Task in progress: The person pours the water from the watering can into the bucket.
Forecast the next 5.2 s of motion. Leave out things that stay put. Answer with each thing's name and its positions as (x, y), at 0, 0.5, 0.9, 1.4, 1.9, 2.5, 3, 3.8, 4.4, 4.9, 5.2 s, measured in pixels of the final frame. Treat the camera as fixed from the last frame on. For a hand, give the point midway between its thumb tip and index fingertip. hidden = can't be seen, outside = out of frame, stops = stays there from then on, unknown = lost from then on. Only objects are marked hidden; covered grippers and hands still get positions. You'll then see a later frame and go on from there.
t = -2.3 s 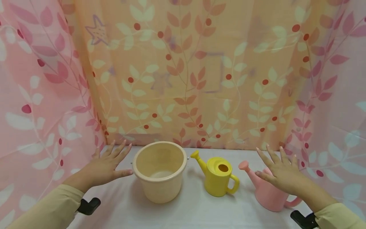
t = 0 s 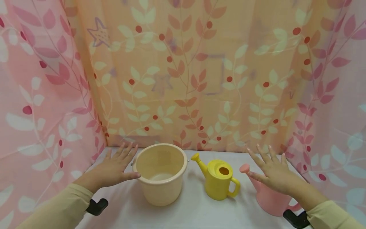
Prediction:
left hand: (137, 160) (139, 162) (141, 164) (143, 166) unknown
right hand: (248, 161) (245, 163) (244, 163) (243, 163) (241, 162) (235, 163) (232, 171) (232, 180) (232, 186) (232, 186) (236, 182)

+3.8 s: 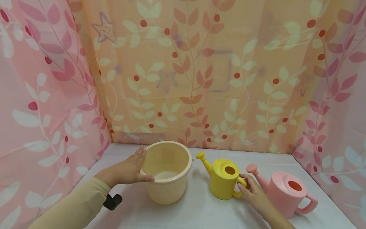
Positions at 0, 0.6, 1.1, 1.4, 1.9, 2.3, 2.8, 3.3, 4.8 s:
yellow watering can: (224, 179) (223, 179) (224, 181) (226, 178) (238, 165) (243, 160) (246, 155) (239, 152) (226, 149)
cream plastic bucket: hidden hidden (166, 172) (166, 173) hidden hidden hidden (177, 172) (176, 172)
right hand: (238, 181) (238, 187) (238, 187) (242, 183) (256, 170) (265, 164) (269, 158) (260, 150) (241, 142)

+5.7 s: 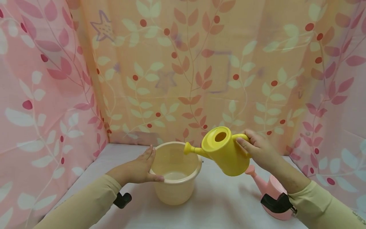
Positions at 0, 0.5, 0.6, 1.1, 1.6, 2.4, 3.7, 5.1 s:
right hand: (237, 142) (236, 142) (236, 142) (234, 141) (235, 142) (232, 142) (230, 143) (229, 143)

